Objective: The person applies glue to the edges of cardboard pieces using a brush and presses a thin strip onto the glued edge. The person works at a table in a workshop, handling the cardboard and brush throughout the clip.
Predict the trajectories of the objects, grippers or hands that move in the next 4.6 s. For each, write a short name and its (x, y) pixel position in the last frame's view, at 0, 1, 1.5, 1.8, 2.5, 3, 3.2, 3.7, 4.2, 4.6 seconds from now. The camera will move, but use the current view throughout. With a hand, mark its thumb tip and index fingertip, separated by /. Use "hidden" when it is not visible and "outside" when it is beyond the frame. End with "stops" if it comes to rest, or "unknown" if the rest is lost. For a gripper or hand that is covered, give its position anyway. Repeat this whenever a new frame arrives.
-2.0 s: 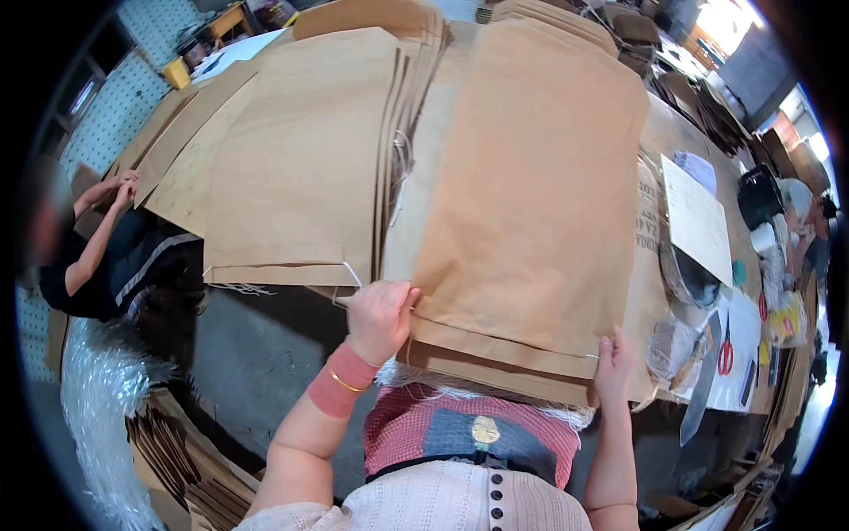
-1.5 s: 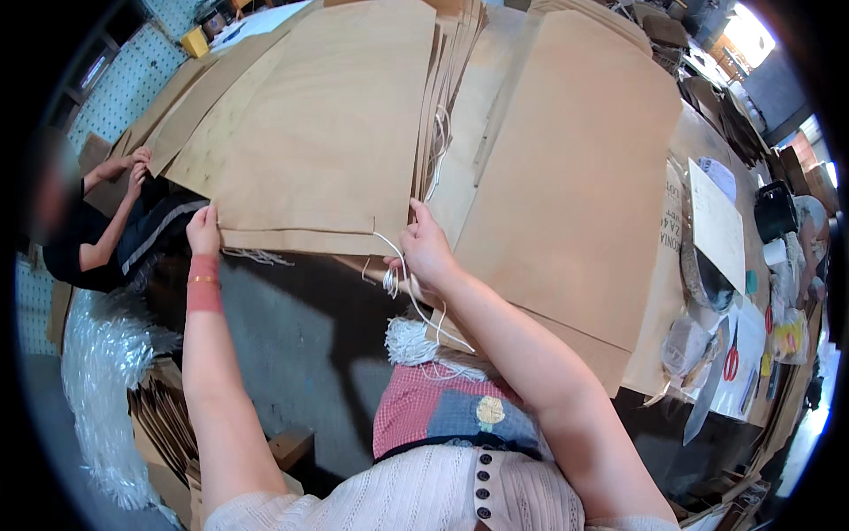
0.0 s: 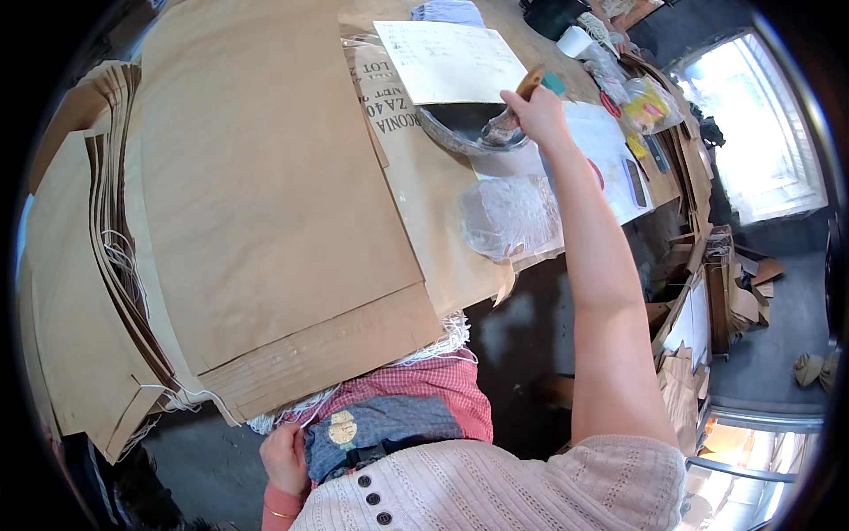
brown paper bag: (272, 179) (272, 179) (272, 179) (272, 179) (272, 179) (272, 179) (272, 179) (270, 223) (260, 219) (256, 221)
wooden-handled glue brush: (515, 106) (200, 385) (350, 281) (381, 246) (525, 216) stops
white string: (308, 412) (268, 382) (263, 385) (265, 387) (301, 460) (286, 303) (286, 304) (300, 298) (221, 397) (405, 269)
left hand: (299, 433)/(296, 433) (230, 390)/(227, 384) (226, 384)/(225, 381) (224, 380)/(221, 384) (245, 493)/(244, 489) (177, 356)/(180, 355) (182, 351)/(184, 353) (208, 366)/(208, 343) (216, 340)/(207, 335) (262, 335)/(237, 305)
right hand: (502, 88)/(521, 104) (234, 359)/(224, 346) (360, 268)/(373, 262) (389, 231)/(403, 235) (374, 403)/(353, 402) (413, 255)/(412, 249) (402, 258)/(404, 252) (404, 270)/(413, 247) (375, 248)/(380, 249) (324, 293)/(324, 247)

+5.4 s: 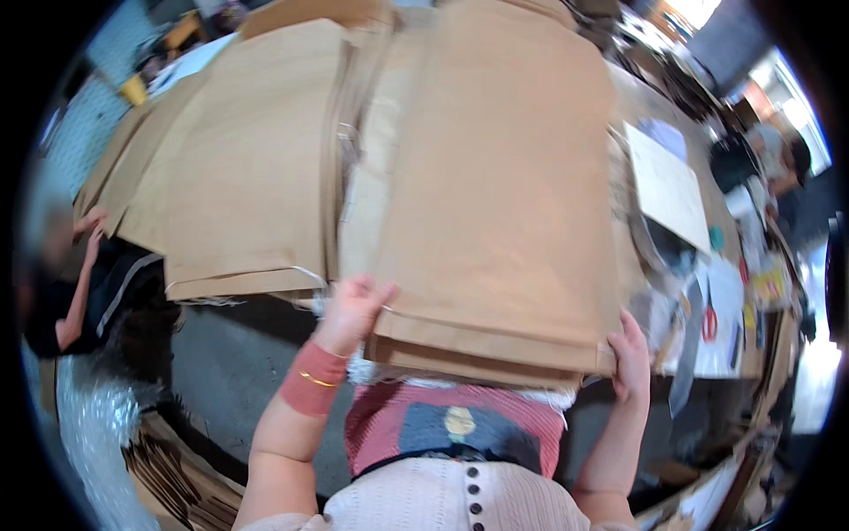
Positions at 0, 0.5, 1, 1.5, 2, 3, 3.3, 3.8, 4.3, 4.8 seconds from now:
brown paper bag: (501, 192) (254, 170) (261, 190) (266, 175) stops
wooden-handled glue brush: (674, 339) (674, 339) (674, 339) (675, 330) (584, 346) (569, 287) (518, 291) (628, 302) (676, 326) (676, 326)
white string: (454, 299) (355, 280) (315, 272) (315, 272) (315, 272) hidden hidden hidden hidden hidden
white string: hidden hidden hidden hidden (420, 390) (433, 345) (433, 346) (431, 348) (490, 417) (499, 289)
left hand: (391, 280)/(377, 284) (163, 258)/(168, 262) (218, 256)/(206, 258) (404, 391)/(407, 390) (415, 393)/(417, 389) (398, 314)/(394, 310) (396, 314)/(392, 311) (393, 317)/(391, 314) (438, 443)/(434, 437) (395, 276)/(394, 271)
right hand: (608, 329)/(611, 302) (365, 243)/(367, 209) (544, 331)/(539, 316) (675, 350)/(674, 329) (600, 337)/(598, 331) (563, 278)/(570, 287) (502, 280)/(507, 279) (649, 293)/(647, 288) (594, 374)/(588, 359) (596, 316)/(594, 312)

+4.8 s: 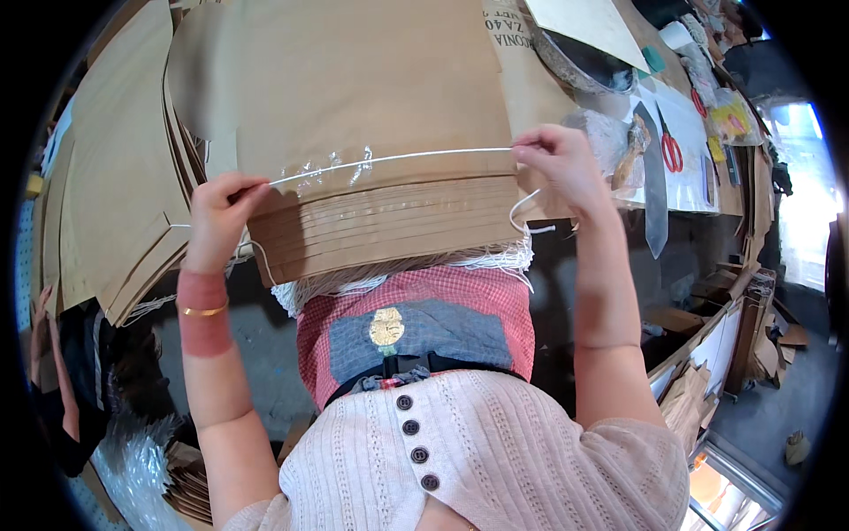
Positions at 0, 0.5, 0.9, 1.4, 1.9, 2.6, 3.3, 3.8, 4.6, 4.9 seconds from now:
brown paper bag: (371, 90) (371, 90) (366, 101) (368, 96) (370, 86) (347, 43) (109, 177) (121, 166) stops
wooden-handled glue brush: (633, 151) (633, 151) (633, 151) (633, 151) (633, 151) (633, 151) (633, 151) (634, 114) (631, 64) (629, 67)
white string: (387, 158) (388, 164) (382, 169) (273, 272) (496, 155) (351, 175) (221, 214) (185, 239) stops
left hand: (262, 190)/(260, 186) (259, 187)/(253, 181) (280, 209)/(295, 183) (274, 173)/(265, 167) (299, 199)/(258, 162) (265, 192)/(227, 175) (88, 307)/(91, 306) (228, 273)/(214, 266) (329, 292)/(333, 280) (338, 310)/(341, 303)
right hand: (518, 155)/(516, 151) (507, 168)/(519, 156) (487, 161)/(489, 155) (476, 144)/(483, 126) (475, 162)/(513, 129) (534, 148)/(533, 123) (207, 186)/(199, 160) (560, 177)/(551, 164) (630, 48)/(642, 71) (627, 46)/(633, 70)

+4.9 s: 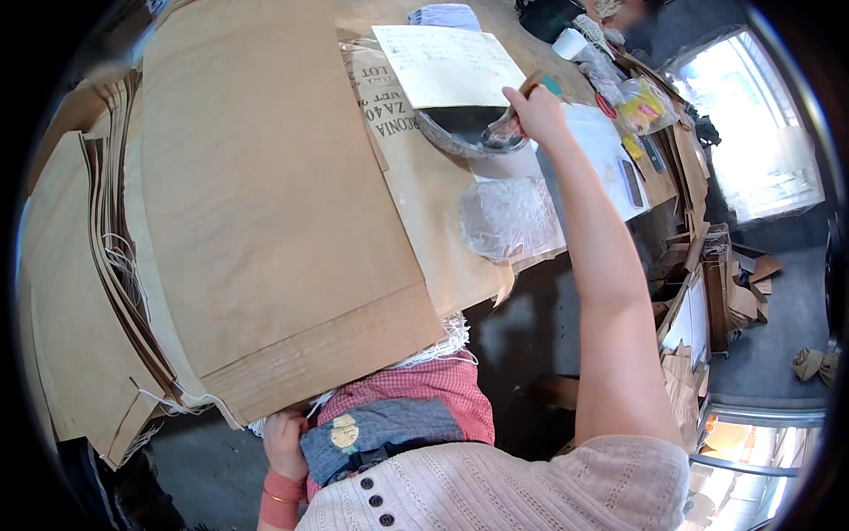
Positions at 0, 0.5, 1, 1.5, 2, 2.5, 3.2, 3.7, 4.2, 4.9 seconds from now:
brown paper bag: (268, 179) (268, 179) (268, 179) (268, 179) (268, 179) (268, 179) (268, 179) (269, 225) (262, 225) (253, 234)
wooden-handled glue brush: (512, 112) (385, 221) (221, 367) (305, 298) (443, 225) (523, 223) stops
white string: hidden (262, 417) (234, 410) (239, 404) (261, 398) (321, 483) (282, 323) (291, 321) (215, 409) (373, 277)
left hand: (303, 427)/(303, 420) (254, 434)/(253, 429) (237, 393)/(233, 387) (238, 392)/(234, 386) (229, 387)/(227, 389) outside/(304, 524) (189, 351)/(190, 349) (214, 364)/(212, 346) (223, 347)/(216, 338) (301, 350)/(264, 298)
right hand: (507, 86)/(519, 108) (457, 179)/(477, 174) (248, 352)/(241, 340) (320, 283)/(330, 278) (471, 197)/(466, 198) (382, 407)/(361, 409) (399, 263)/(404, 258) (406, 274)/(415, 258) (375, 255)/(378, 257) (314, 307)/(298, 270)

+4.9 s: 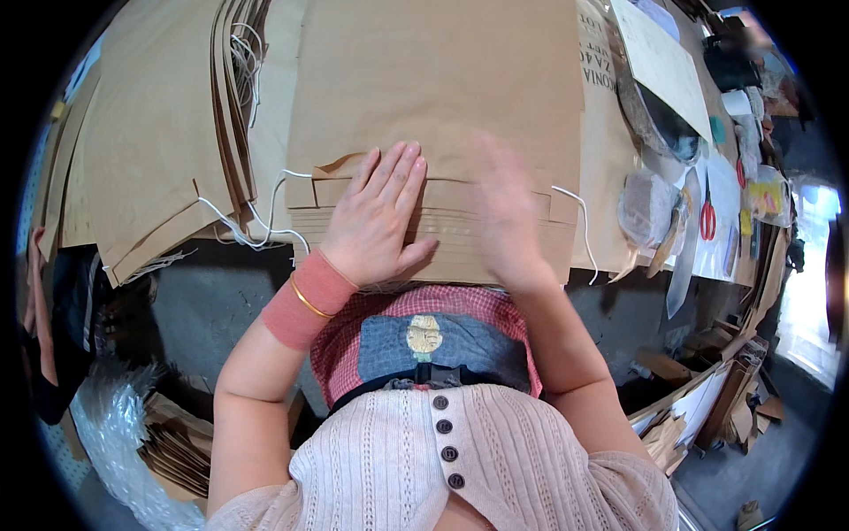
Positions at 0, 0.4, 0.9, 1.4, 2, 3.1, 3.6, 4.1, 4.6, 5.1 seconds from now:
brown paper bag: (435, 90) (443, 87) (445, 76) (448, 48) (135, 110) (142, 119) stops
wooden-handled glue brush: (674, 228) (674, 228) (674, 228) (674, 228) (674, 228) (694, 251) (435, 182) (562, 184) (453, 172) (567, 174)
white string: (578, 202) (578, 202) (578, 202) (388, 164) (225, 164) (213, 219) (213, 219) (213, 219) hidden hidden
white string: hidden hidden hidden hidden hidden hidden (378, 272) (385, 252) stops
left hand: (425, 230)/(419, 158) (353, 206)/(303, 148) (365, 210)/(331, 147) (306, 181)/(290, 167) (77, 249)/(81, 250) (382, 291)/(382, 286) (321, 284)/(328, 271) (333, 238)/(335, 229) (335, 228)/(330, 234) (333, 233)/(329, 234)
right hand: (459, 195)/(468, 150) (544, 195)/(590, 172) (560, 189)/(580, 176) (608, 234)/(601, 182) (239, 138)/(237, 108) (695, 244)/(701, 241) (403, 171)/(407, 175) (554, 165)/(564, 183) (430, 169)/(440, 163) (562, 166)/(569, 159)

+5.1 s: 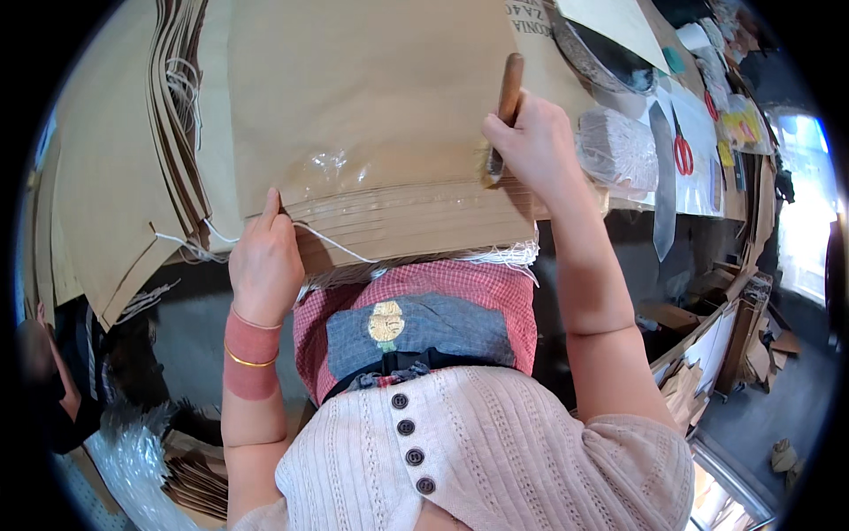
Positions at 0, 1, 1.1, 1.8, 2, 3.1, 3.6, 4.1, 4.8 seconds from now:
brown paper bag: (371, 93) (371, 93) (371, 93) (371, 93) (368, 82) (368, 53) (333, 38) (102, 177) (100, 155)
wooden-handled glue brush: (503, 122) (645, 151) (645, 151) (645, 151) (645, 151) (645, 151) (645, 151) (645, 151) (662, 151)
white string: (332, 243) (399, 174) (397, 150) (406, 158) (391, 161) (514, 149) (488, 194) (186, 216) hidden
left hand: (284, 233)/(281, 235) (221, 214)/(225, 208) (255, 185)/(256, 179) (275, 206)/(291, 175) (290, 212)/(298, 178) (292, 189)/(252, 154) (218, 239)/(216, 248) (85, 308)/(86, 308) (347, 286)/(354, 267)
right hand: (497, 116)/(504, 108) (560, 181)/(553, 167) (535, 155)/(534, 146) (505, 159)/(522, 150) (490, 165)/(491, 159) (507, 145)/(532, 121) (500, 158)/(498, 139) (187, 200)/(187, 164) (651, 156)/(660, 148)

